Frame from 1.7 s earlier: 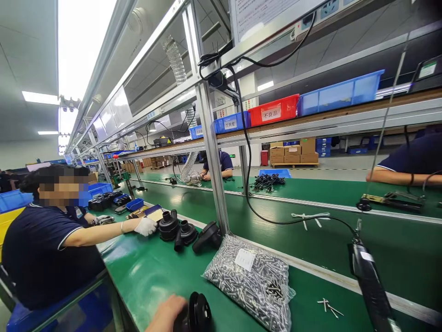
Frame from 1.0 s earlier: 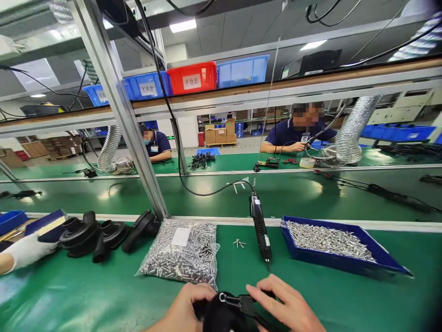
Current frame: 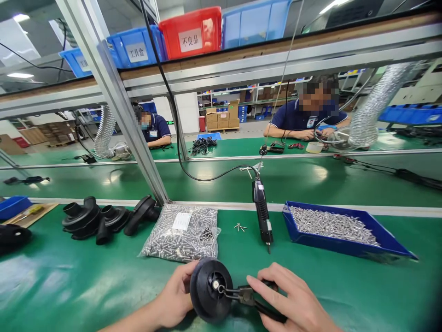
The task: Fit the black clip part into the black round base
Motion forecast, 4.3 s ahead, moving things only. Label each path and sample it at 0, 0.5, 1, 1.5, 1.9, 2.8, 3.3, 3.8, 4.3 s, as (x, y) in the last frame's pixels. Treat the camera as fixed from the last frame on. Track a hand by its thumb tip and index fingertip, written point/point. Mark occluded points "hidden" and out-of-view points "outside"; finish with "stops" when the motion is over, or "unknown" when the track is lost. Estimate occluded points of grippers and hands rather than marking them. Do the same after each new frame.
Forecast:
black snap-ring pliers: (249, 296) (248, 294) (244, 296) (246, 297) (247, 300) (247, 303) (248, 299) (245, 308) (245, 310)
black round base: (211, 290) (212, 290) (213, 290) (214, 289) (216, 292) (216, 295) (217, 295) (214, 301) (207, 296)
small metal retaining clip: (221, 289) (221, 286) (217, 288) (218, 288) (219, 292) (219, 296) (220, 296) (217, 305) hidden
left hand: (215, 302)/(215, 281) (216, 295)/(217, 285) (216, 295)/(218, 285) (216, 295)/(219, 288) (217, 295)/(219, 291) (221, 301)/(220, 298) (222, 299)/(222, 293) (217, 301)/(219, 305) (216, 302)/(210, 299)
right hand: (272, 297)/(249, 281) (269, 295)/(249, 278) (266, 300)/(245, 281) (271, 302)/(246, 280) (276, 308)/(247, 283) (283, 311)/(247, 285) (287, 305)/(246, 282) (279, 310)/(243, 287) (267, 299)/(244, 287)

